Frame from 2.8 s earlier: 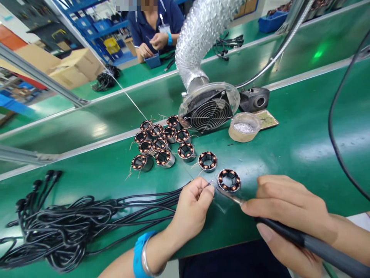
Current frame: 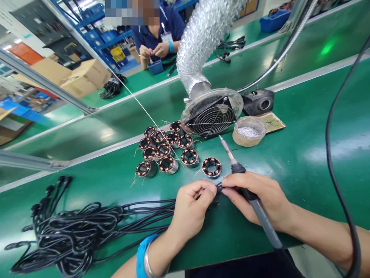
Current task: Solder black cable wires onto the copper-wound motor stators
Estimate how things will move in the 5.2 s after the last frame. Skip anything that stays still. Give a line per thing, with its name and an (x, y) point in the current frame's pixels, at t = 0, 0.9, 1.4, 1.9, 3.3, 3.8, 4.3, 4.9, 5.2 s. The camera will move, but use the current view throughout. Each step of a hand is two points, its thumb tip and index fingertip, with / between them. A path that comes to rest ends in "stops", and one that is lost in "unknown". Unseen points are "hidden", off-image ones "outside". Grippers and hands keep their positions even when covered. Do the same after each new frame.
soldering iron: (253, 199) (268, 212) (246, 188) (246, 190) hidden (247, 190) (260, 186) (252, 194) (249, 184)
copper-wound motor stator: hidden (247, 213) (253, 231) stops
copper-wound motor stator: (212, 168) (212, 168) (229, 184) (231, 183) hidden (232, 188) (233, 187) (230, 190) (231, 185)
black power cable: (165, 207) (193, 241) (198, 230) stops
black power cable: hidden hidden hidden hidden (156, 219) (168, 189) (185, 193) (158, 208) (163, 206)
thin solder wire: (145, 111) (133, 128) (137, 117) (135, 121) hidden (140, 113) (147, 97) (143, 92) (144, 95)
left hand: (216, 186)/(219, 193) (193, 171)/(198, 161) (209, 181)/(208, 188) (219, 183)/(213, 189) (38, 200)/(53, 211) (148, 202)/(149, 206) (176, 196)/(178, 199) (205, 184)/(212, 200) (210, 180)/(210, 193)
right hand: (230, 187)/(224, 184) (241, 204)/(236, 190) (227, 194)/(222, 179) (225, 195)/(224, 177) unknown

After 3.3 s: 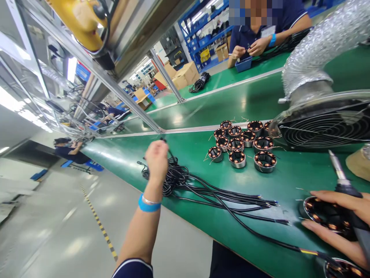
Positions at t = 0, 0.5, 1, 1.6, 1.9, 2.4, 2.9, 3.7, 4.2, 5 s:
soldering iron: hidden (360, 233) outside outside outside (364, 219) (357, 219) (365, 219) outside outside
copper-wound motor stator: hidden (324, 216) (335, 213) (335, 212) (337, 209) (330, 207) (327, 206) (321, 204) (325, 204) (325, 204)
black power cable: (220, 192) (235, 175) (241, 190) (222, 185) (226, 186) stops
thin solder wire: hidden (248, 104) (245, 91) (256, 86) (252, 89) (253, 92) (255, 92) (245, 98) (248, 102) (247, 107)
left hand: (170, 142)/(171, 151) (228, 174)/(227, 177) (239, 185)/(238, 189) (296, 189)/(290, 210) (300, 188)/(289, 202) (298, 184)/(285, 192) (300, 192)/(294, 200) (298, 189)/(282, 195) (288, 185)/(280, 190) (289, 184)/(284, 191)

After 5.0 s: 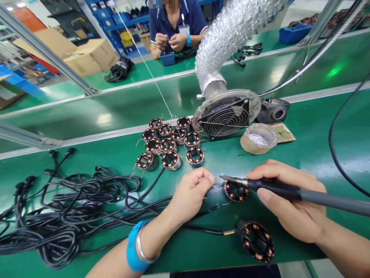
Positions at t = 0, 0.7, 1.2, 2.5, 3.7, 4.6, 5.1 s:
soldering iron: (298, 194) (294, 223) (293, 222) (249, 195) (254, 194) (303, 192) (301, 223)
thin solder wire: (165, 104) (165, 106) (165, 107) (163, 101) (154, 103) (153, 106) (153, 106)
left hand: (214, 177)/(212, 185) (214, 177)/(212, 186) (215, 177)/(212, 186) (222, 181)/(211, 192) (217, 178)/(211, 192) (216, 183)/(210, 193) (217, 184)/(211, 193)
right hand: (261, 184)/(252, 182) (259, 203)/(245, 196) (259, 203)/(243, 196) (223, 180)/(214, 179) (229, 181)/(226, 172) (264, 186)/(256, 184) (263, 209)/(247, 203)

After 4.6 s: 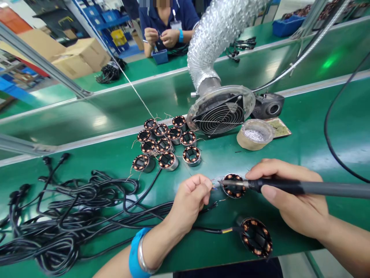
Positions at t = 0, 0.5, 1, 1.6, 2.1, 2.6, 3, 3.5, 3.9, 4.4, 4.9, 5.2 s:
soldering iron: (298, 188) (296, 219) (303, 224) (276, 202) (261, 203) (251, 207) (251, 204) (252, 201) (254, 202) (313, 226) (308, 221) (302, 230)
copper-wound motor stator: (233, 185) (233, 185) (233, 185) (233, 185) (233, 189) (229, 184) (231, 194) (234, 188) (236, 189) (232, 186) stops
thin solder wire: (145, 107) (145, 107) (145, 106) (146, 106) (147, 102) (148, 104) (148, 102) (146, 102) (148, 101) (147, 101) (151, 105) (152, 107)
left hand: (213, 182)/(207, 192) (214, 182)/(208, 192) (215, 183)/(208, 193) (216, 180)/(210, 195) (216, 185)/(214, 196) (220, 184)/(212, 198) (216, 182)/(210, 194) (218, 183)/(213, 193) (216, 183)/(210, 192) (215, 183)/(210, 194) stops
right hand: (260, 183)/(252, 181) (259, 206)/(243, 202) (264, 208)/(248, 200) (244, 182)/(235, 176) (229, 183)/(222, 185) (228, 190)/(220, 196) (228, 198)/(222, 191) (230, 188)/(223, 183) (230, 186)/(222, 183) (271, 207)/(252, 189) (269, 207)/(256, 202) (265, 214)/(248, 208)

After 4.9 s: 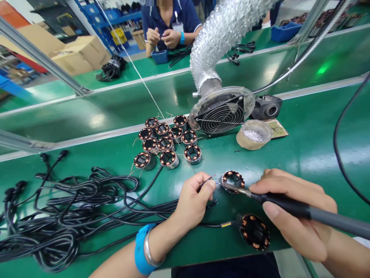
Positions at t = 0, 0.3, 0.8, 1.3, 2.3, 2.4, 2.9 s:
soldering iron: (304, 212) (298, 220) (304, 236) (301, 214) (249, 193) stops
black power cable: (165, 205) (165, 205) (165, 205) (166, 204) (155, 210) stops
thin solder wire: (155, 103) (156, 105) (157, 105) (156, 105) (153, 90) (144, 89) (148, 91)
right hand: (268, 201)/(256, 196) (264, 207)/(249, 201) (267, 215)/(254, 206) (268, 193)/(260, 182) (231, 181)/(223, 182) (232, 182)/(225, 183) (228, 182)/(223, 180)

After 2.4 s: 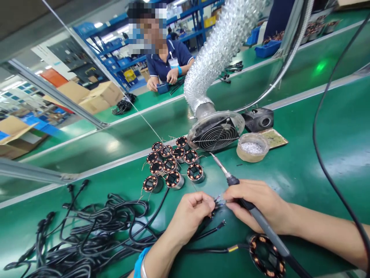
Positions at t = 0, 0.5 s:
left hand: (217, 203)/(214, 210) (224, 201)/(222, 207)

